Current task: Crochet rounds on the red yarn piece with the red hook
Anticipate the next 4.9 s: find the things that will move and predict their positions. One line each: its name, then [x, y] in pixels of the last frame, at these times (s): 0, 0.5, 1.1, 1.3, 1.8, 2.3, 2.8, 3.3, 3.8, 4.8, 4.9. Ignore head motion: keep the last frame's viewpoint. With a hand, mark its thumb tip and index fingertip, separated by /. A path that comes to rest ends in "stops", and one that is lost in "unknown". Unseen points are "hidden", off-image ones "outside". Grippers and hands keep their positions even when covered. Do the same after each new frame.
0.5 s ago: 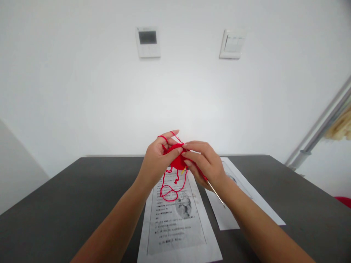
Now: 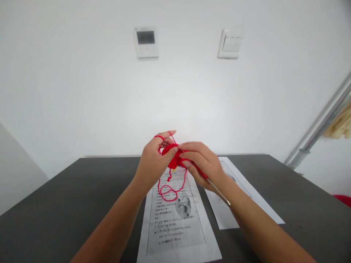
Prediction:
red crocheted piece with yellow stitch marker: [173, 156] [167, 151] [172, 155] [176, 162] [176, 169] [173, 174] [169, 176] [173, 170] [173, 168] stops
red-handled crochet hook: [202, 174] [205, 171] [218, 162] [224, 155] [219, 149] [212, 151] [206, 154] [204, 153] [212, 167] [212, 179] [211, 178]
left hand: [176, 147]/[174, 131] [169, 144]/[172, 131] [174, 148]/[178, 135] [180, 151]/[181, 138] [187, 157]/[187, 144] [181, 159]/[189, 145] [178, 159]/[189, 145] [182, 158]/[184, 145] [182, 155]/[183, 147] [187, 159]/[189, 157] [186, 158]/[190, 153]
right hand: [185, 162]/[178, 159] [187, 160]/[179, 159] [195, 152]/[186, 156] [202, 145]/[194, 155] [212, 135]/[200, 150] [210, 135]/[199, 158] [207, 142]/[197, 159] [204, 141]/[193, 160] [197, 160]/[188, 157] [189, 167]/[180, 163] [189, 167]/[180, 164]

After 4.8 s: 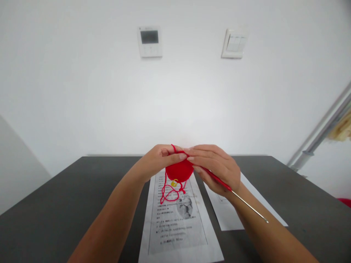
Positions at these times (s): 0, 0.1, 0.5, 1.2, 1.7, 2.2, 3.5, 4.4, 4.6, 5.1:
red crocheted piece with yellow stitch marker: [179, 168] [177, 167] [178, 166] [178, 170] [178, 172] [182, 164] [177, 173] [169, 178] [167, 178] [166, 175]
red-handled crochet hook: [217, 179] [215, 179] [215, 179] [217, 179] [216, 180] [207, 177] [215, 175] [222, 166] stops
left hand: [191, 159]/[192, 157] [190, 158]/[193, 153] [184, 151]/[191, 149] [189, 160]/[189, 133] [189, 158]/[189, 132] [191, 150]/[180, 126] [187, 160]/[189, 139] [180, 164]/[192, 141] [179, 164]/[193, 141] [178, 161]/[191, 138]
right hand: [193, 167]/[184, 162] [192, 167]/[184, 164] [192, 166]/[185, 163] [192, 168]/[183, 165] [192, 166]/[185, 163] [188, 159]/[184, 159] [190, 166]/[184, 164] [201, 166]/[193, 163] [205, 165]/[198, 162] [204, 165]/[198, 162]

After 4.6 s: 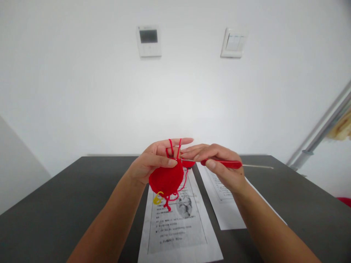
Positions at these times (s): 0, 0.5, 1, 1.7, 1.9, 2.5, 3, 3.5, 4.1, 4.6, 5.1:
red crocheted piece with yellow stitch marker: [166, 178] [165, 175] [166, 176] [162, 177] [162, 179] [162, 178] [161, 176] [162, 180] [170, 174] [170, 175] [175, 173]
red-handled crochet hook: [224, 164] [224, 166] [224, 164] [226, 167] [229, 166] [231, 167] [233, 172] [223, 158] [216, 155] [215, 171] [215, 169]
left hand: [178, 164]/[192, 141] [177, 161]/[190, 138] [181, 167]/[189, 137] [177, 169]/[194, 144] [177, 172]/[198, 151] [178, 172]/[199, 152] [176, 170]/[197, 154] [178, 175]/[194, 154] [184, 169]/[194, 152] [186, 165]/[187, 133] [189, 163]/[183, 132]
right hand: [204, 165]/[197, 162] [204, 165]/[197, 162] [200, 165]/[195, 162] [202, 167]/[195, 166] [207, 168]/[199, 170] [209, 171]/[202, 172] [208, 174]/[200, 176] [209, 160]/[202, 164] [203, 156]/[198, 161] [192, 169]/[184, 168] [192, 166]/[185, 166]

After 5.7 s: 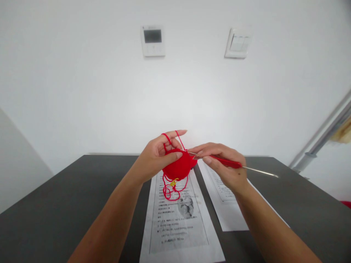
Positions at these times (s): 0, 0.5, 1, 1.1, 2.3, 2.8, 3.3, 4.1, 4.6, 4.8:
red crocheted piece with yellow stitch marker: [177, 165] [177, 167] [177, 164] [177, 164] [184, 163] [184, 159] [179, 157] [177, 156] [180, 168] [181, 174]
red-handled crochet hook: [227, 162] [232, 163] [231, 168] [229, 168] [215, 176] [208, 175] [205, 172] [215, 167] [232, 154] [230, 153]
left hand: [185, 153]/[185, 132] [185, 155]/[185, 133] [184, 154]/[185, 133] [183, 154]/[185, 133] [193, 151]/[182, 130] [189, 148]/[177, 127] [180, 149]/[177, 128] [180, 147]/[177, 129] [188, 157]/[187, 135] [190, 162]/[192, 138]
right hand: [202, 159]/[197, 158] [207, 160]/[201, 159] [202, 159]/[193, 161] [201, 160]/[191, 162] [194, 164]/[187, 159] [191, 159]/[186, 155] [187, 158]/[184, 156] [195, 159]/[187, 158] [208, 152]/[204, 155] [213, 153]/[209, 157]

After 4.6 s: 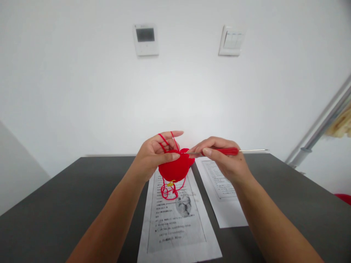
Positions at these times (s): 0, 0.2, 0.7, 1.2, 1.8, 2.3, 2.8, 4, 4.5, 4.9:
red crocheted piece with yellow stitch marker: [174, 167] [175, 173] [173, 183] [171, 176] [172, 171] [177, 168] [180, 155] [166, 165] [160, 166] [158, 168]
red-handled crochet hook: [225, 151] [222, 150] [217, 154] [211, 152] [217, 172] [211, 173] [198, 169] [207, 170] [215, 178] [218, 165]
left hand: [182, 155]/[181, 134] [183, 160]/[186, 137] [184, 168]/[193, 146] [180, 164]/[187, 144] [180, 160]/[184, 146] [184, 157]/[186, 140] [184, 149]/[183, 135] [179, 161]/[185, 138] [175, 158]/[182, 138] [174, 160]/[183, 142]
right hand: [201, 150]/[197, 153] [206, 150]/[202, 155] [209, 157]/[203, 161] [202, 151]/[198, 156] [191, 168]/[182, 166] [186, 163]/[179, 161] [182, 157]/[178, 150] [185, 163]/[177, 160] [188, 166]/[179, 164] [191, 162]/[183, 160]

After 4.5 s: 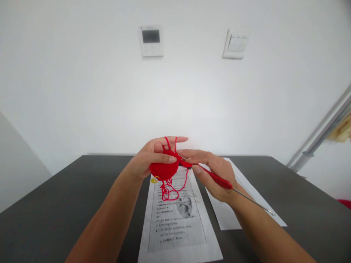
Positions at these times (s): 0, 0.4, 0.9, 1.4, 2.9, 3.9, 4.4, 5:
red crocheted piece with yellow stitch marker: [164, 166] [162, 168] [162, 174] [166, 178] [169, 177] [179, 168] [179, 165] [179, 164]
red-handled crochet hook: [218, 180] [222, 167] [220, 160] [229, 167] [221, 162] [219, 173] [222, 165] [224, 162]
left hand: [178, 159]/[186, 139] [178, 161]/[187, 143] [177, 166]/[194, 152] [181, 171]/[199, 159] [185, 172]/[192, 156] [193, 163]/[191, 142] [188, 153]/[187, 143] [182, 152]/[187, 151]
right hand: [191, 167]/[183, 165] [195, 163]/[187, 161] [206, 160]/[197, 162] [211, 165]/[205, 172] [211, 158]/[206, 166] [194, 165]/[187, 161] [197, 160]/[191, 156] [199, 158]/[195, 155]

